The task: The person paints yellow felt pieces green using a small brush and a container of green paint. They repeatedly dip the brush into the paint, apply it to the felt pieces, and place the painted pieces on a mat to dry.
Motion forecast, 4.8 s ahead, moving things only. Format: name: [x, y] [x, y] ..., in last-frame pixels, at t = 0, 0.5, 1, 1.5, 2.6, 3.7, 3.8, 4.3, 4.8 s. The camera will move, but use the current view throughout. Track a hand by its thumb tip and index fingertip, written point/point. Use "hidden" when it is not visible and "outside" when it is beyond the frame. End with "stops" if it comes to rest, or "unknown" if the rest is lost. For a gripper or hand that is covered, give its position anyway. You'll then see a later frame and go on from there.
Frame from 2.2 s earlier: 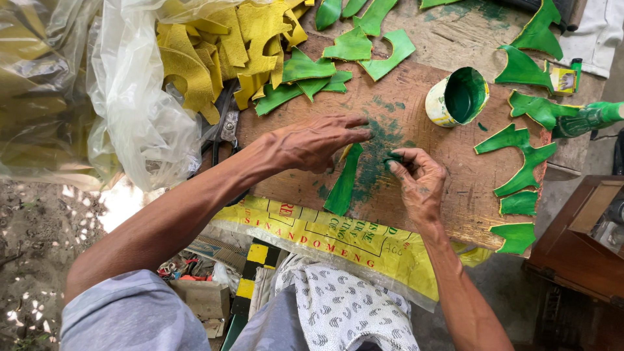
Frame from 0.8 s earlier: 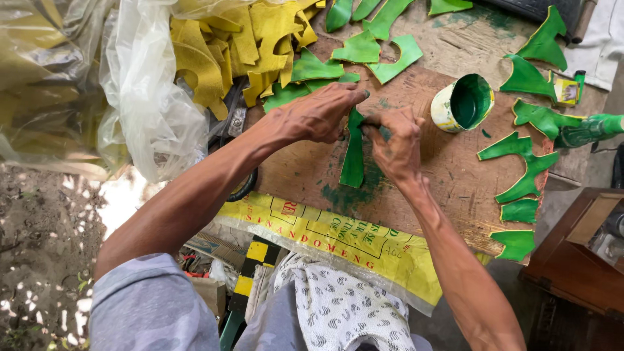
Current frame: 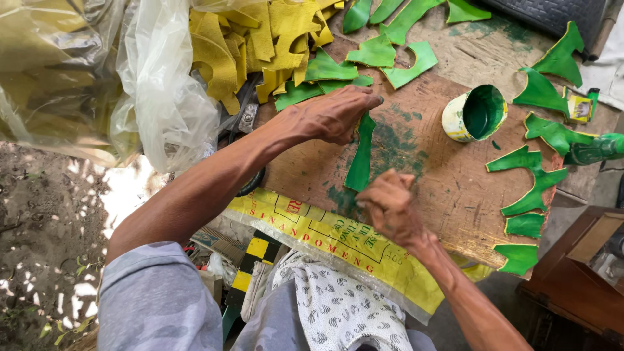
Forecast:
long green felt piece with a yellow tip: [363, 150] [363, 150] [381, 147] [560, 35] [497, 82] [509, 68] stops
green felt piece with a round notch: [415, 68] [415, 68] [415, 68] [415, 68] hidden [423, 76] [430, 73] [370, 146] [368, 144]
small green-stained paint applicator: [363, 201] [353, 199] [407, 193] [404, 188] [403, 182] [423, 163] [420, 167] [406, 171] [383, 166]
left hand: [348, 122]/[358, 117] [349, 122]/[359, 116] [368, 122]/[401, 98] [520, 9]/outside [494, 55]/[508, 55] [393, 98]/[399, 86] [408, 92]/[412, 73] [342, 170]/[337, 142] [345, 171]/[340, 145]
right hand: [365, 184]/[364, 190] [362, 182]/[356, 191] [399, 193]/[400, 193] [402, 188]/[408, 185] [399, 183]/[405, 179] [424, 164]/[427, 160] [422, 167]/[425, 163] [405, 171]/[408, 166] [382, 166]/[385, 160]

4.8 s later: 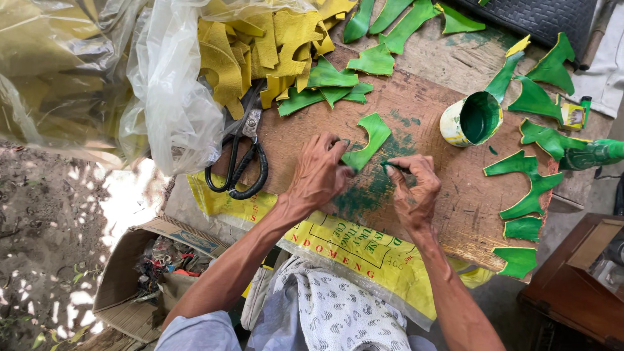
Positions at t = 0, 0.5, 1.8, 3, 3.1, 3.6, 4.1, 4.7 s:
green felt piece with a round notch: [372, 145] [368, 156] [368, 169] [375, 172] [370, 170] [375, 171] [374, 163] [372, 159]
small green-stained paint applicator: [388, 167] [355, 181] [389, 164] [407, 152] [386, 178] [388, 181] [369, 188] [365, 177]
left hand: [350, 172]/[346, 147] [345, 195]/[336, 171] [339, 197]/[340, 179] [336, 169]/[354, 154] [333, 169]/[354, 152] [337, 169]/[356, 155] [359, 203]/[349, 177] [361, 200]/[350, 177]
right hand: [387, 167]/[390, 161] [353, 181]/[357, 177] [391, 158]/[392, 160] [398, 155]/[400, 157] [396, 169]/[396, 171] [400, 172]/[403, 174] [367, 188]/[370, 187] [368, 179]/[369, 179]

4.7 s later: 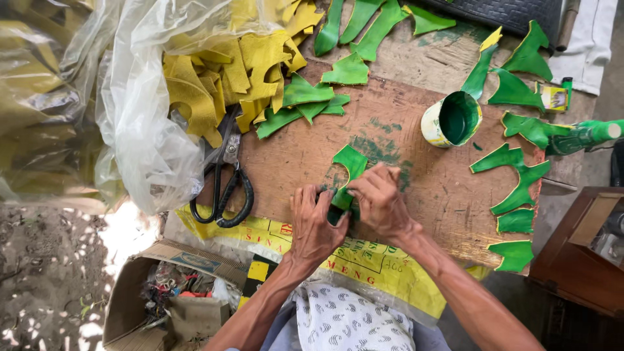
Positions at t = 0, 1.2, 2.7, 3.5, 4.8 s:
green felt piece with a round notch: [353, 174] [356, 177] [360, 177] [363, 178] [376, 165]
small green-stained paint applicator: [350, 190] [358, 139] [375, 133] [380, 143] [411, 169]
left hand: [347, 214]/[334, 192] [348, 216]/[336, 194] [351, 217]/[340, 200] [356, 219]/[343, 199] [354, 168]/[361, 132]
right hand: [353, 191]/[354, 192] [356, 138]/[357, 139] [373, 132]/[375, 129] [378, 140]/[379, 138] [412, 168]/[413, 161]

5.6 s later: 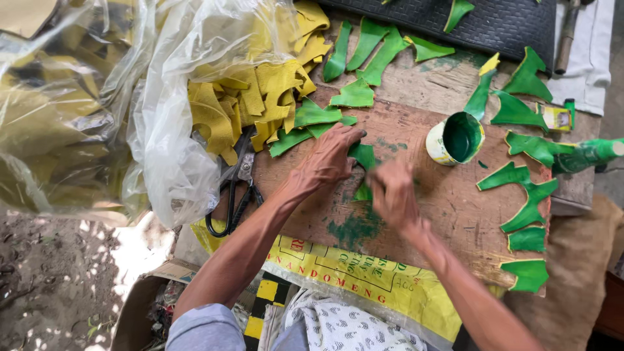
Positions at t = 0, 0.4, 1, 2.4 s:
green felt piece with a round notch: [369, 168] [372, 165] [373, 170] [355, 178]
small green-stained paint applicator: [371, 174] [379, 169] [381, 204] [377, 151]
left hand: [350, 162]/[362, 135] [354, 162]/[354, 133] [353, 165]/[354, 137] [352, 218]/[332, 186]
right hand: [368, 181]/[370, 183] [378, 173]/[378, 173] [383, 208]/[383, 205] [373, 152]/[378, 157]

